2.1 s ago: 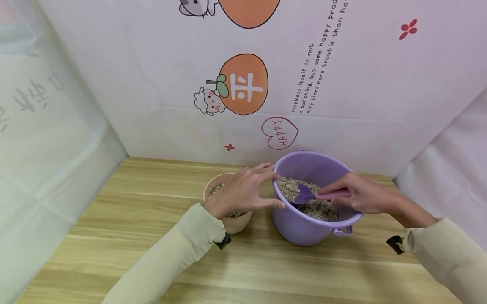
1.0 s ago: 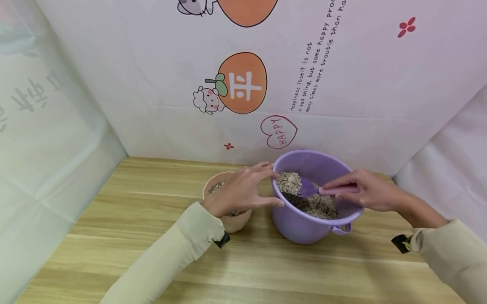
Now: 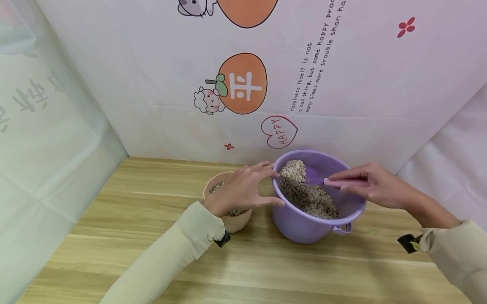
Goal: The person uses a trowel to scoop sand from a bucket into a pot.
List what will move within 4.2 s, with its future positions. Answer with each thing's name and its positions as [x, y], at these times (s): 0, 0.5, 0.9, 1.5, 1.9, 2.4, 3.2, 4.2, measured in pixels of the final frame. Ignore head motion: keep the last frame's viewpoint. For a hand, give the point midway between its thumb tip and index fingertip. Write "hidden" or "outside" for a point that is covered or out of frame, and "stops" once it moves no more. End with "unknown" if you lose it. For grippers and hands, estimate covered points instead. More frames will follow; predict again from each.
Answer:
purple trowel with pink handle: [319, 182] [320, 177] [321, 171] [319, 168] [310, 168] [298, 170] [281, 177] [261, 183]
left hand: [287, 192] [286, 191] [285, 189] [273, 184] [258, 187] [239, 194] [216, 206] [216, 205]
right hand: [340, 186] [341, 182] [344, 177] [340, 174] [331, 174] [318, 175] [300, 182] [278, 186]

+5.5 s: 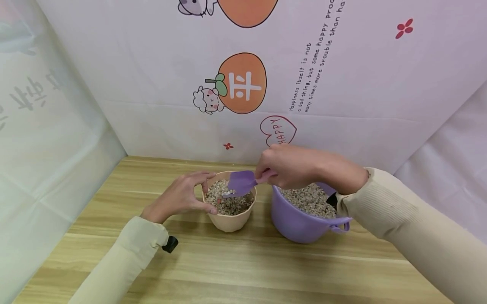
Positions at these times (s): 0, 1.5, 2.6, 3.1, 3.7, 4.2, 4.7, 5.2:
purple trowel with pink handle: [252, 180] [332, 167] [338, 196] [329, 198] [324, 200] [324, 200] [323, 198] [322, 197]
left hand: [216, 205] [230, 189] [285, 193] [286, 195] stops
right hand: [268, 185] [346, 171] [361, 195] [351, 198] [337, 204] [338, 204] [338, 204] [333, 202]

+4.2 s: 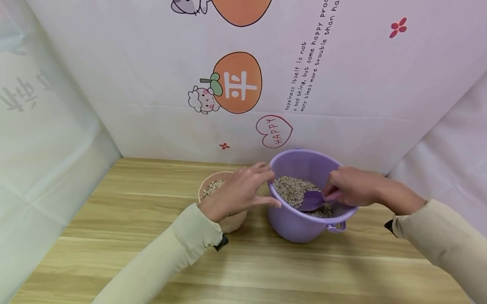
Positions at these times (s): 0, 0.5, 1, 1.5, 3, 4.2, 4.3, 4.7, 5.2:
purple trowel with pink handle: [320, 199] [319, 198] [318, 196] [315, 197] [310, 198] [307, 197] stops
right hand: [333, 204] [334, 203] [329, 201] [326, 201] [323, 201] [321, 199] [321, 199] stops

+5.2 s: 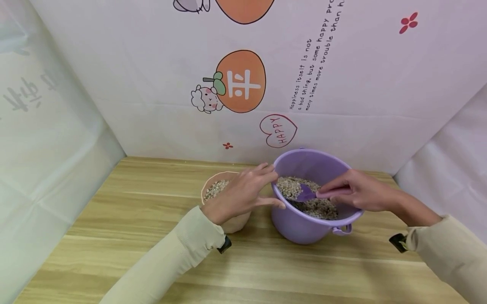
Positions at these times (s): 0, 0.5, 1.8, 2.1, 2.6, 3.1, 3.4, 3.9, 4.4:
purple trowel with pink handle: [313, 195] [314, 192] [319, 186] [321, 183] [325, 178] [321, 175] [318, 175] [311, 174] [303, 174]
left hand: [285, 198] [285, 198] [286, 198] [285, 196] [279, 192] [263, 191] [251, 193] [235, 198] [222, 203]
right hand: [328, 197] [330, 195] [337, 190] [340, 188] [344, 183] [340, 181] [336, 180] [331, 179] [324, 178]

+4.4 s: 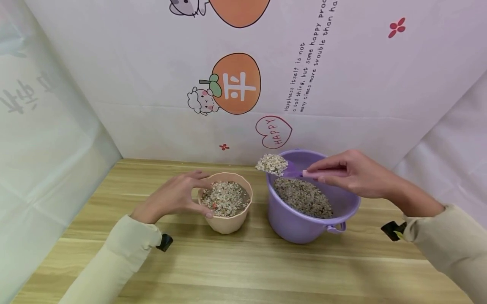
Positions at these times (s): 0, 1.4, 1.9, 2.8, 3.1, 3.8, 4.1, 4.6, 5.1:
purple trowel with pink handle: [298, 173] [261, 182] [256, 181] [258, 180] [258, 177] [289, 167] [306, 166] [320, 178] [324, 194]
left hand: [218, 203] [209, 208] [209, 208] [209, 208] [209, 208] [210, 207] [213, 204] [228, 186] [248, 185]
right hand: [317, 178] [274, 186] [268, 185] [278, 183] [280, 180] [302, 173] [320, 171] [334, 182] [338, 199]

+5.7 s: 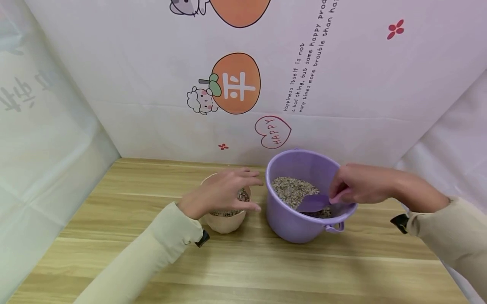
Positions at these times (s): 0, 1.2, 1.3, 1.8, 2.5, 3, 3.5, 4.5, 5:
purple trowel with pink handle: [324, 201] [317, 203] [317, 203] [317, 203] [314, 201] [314, 200] [311, 201] [306, 201] [304, 198]
left hand: [266, 197] [276, 189] [278, 186] [281, 192] stops
right hand: [341, 206] [330, 208] [329, 208] [331, 207] [326, 207] [323, 206] [320, 206] [318, 203] [317, 199]

